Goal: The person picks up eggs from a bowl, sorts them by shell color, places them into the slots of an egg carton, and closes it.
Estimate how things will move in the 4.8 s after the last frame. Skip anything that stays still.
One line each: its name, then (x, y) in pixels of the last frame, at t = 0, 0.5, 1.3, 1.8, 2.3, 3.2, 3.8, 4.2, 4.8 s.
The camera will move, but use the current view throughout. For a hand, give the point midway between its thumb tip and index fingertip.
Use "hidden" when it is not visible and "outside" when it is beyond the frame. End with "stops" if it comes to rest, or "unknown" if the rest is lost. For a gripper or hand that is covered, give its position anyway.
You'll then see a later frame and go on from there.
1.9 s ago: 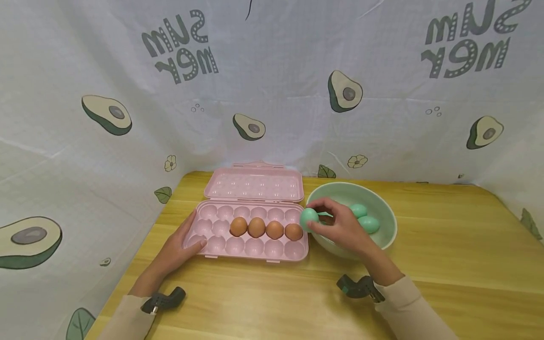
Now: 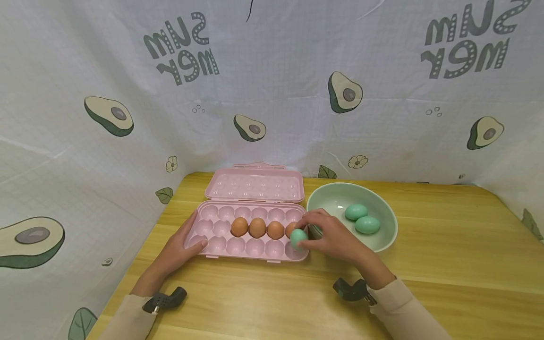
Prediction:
right hand: (307, 239) (307, 241) (307, 238) (307, 236) (315, 222) (329, 211) (333, 212) (334, 214) (333, 219)

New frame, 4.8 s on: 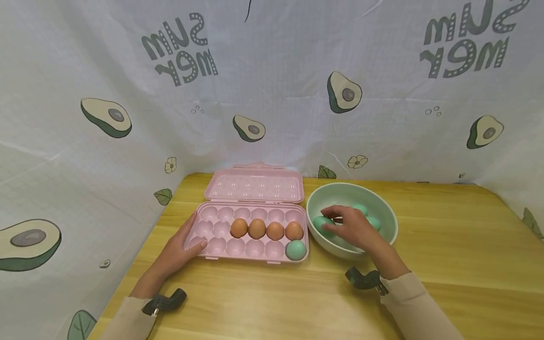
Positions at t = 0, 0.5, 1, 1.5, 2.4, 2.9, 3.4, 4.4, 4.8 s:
green egg: (323, 225) (325, 227) (325, 229) (326, 229) (325, 228) (324, 226) (324, 222) (322, 213) (318, 211)

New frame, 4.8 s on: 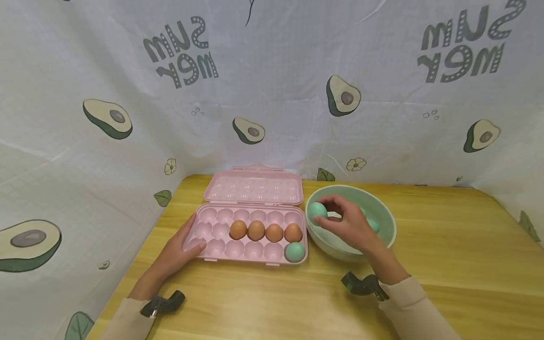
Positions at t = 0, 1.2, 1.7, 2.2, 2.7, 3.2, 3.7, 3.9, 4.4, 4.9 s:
green egg: (317, 212) (306, 216) (298, 217) (289, 222) (283, 229) (282, 234) (280, 238) (280, 239) (278, 242) (275, 247)
right hand: (326, 213) (315, 215) (307, 216) (298, 222) (293, 229) (290, 236) (288, 240) stops

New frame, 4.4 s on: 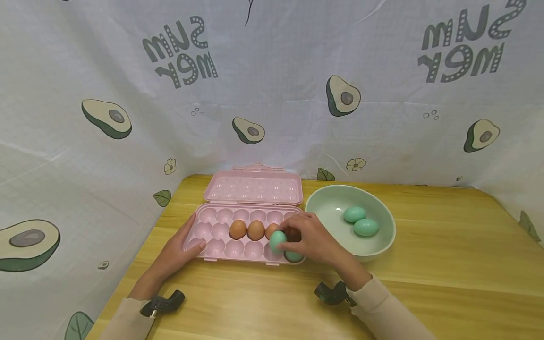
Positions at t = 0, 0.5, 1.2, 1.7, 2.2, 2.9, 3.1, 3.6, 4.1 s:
right hand: (286, 241) (287, 243) (288, 242) (290, 237) (297, 228) (317, 216) (321, 213) (337, 209) (349, 209)

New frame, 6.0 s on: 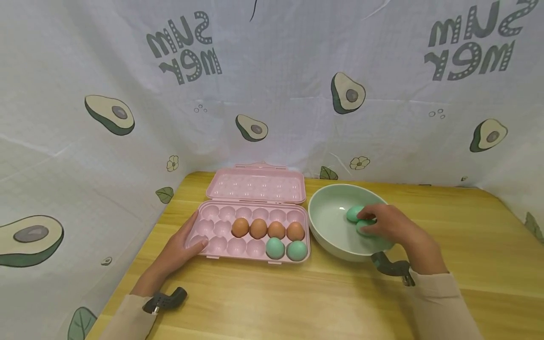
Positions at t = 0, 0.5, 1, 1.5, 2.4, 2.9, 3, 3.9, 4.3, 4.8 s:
green egg: (366, 228) (365, 231) (365, 234) (365, 235) (364, 232) (356, 230) (354, 228) (336, 218) (329, 216) (320, 214)
right hand: (371, 228) (370, 231) (370, 234) (370, 236) (368, 231) (362, 227) (360, 226) (345, 214) (339, 214) (331, 212)

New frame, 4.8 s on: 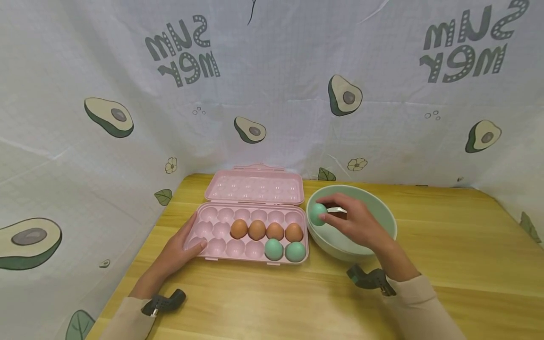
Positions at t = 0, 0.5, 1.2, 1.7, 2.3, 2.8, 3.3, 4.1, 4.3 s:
green egg: (318, 214) (306, 217) (288, 224) (281, 225) (269, 228) (260, 231) (256, 236) (254, 243) (255, 244)
right hand: (329, 212) (317, 215) (299, 222) (292, 222) (279, 225) (269, 228) (262, 235) (261, 242) (261, 243)

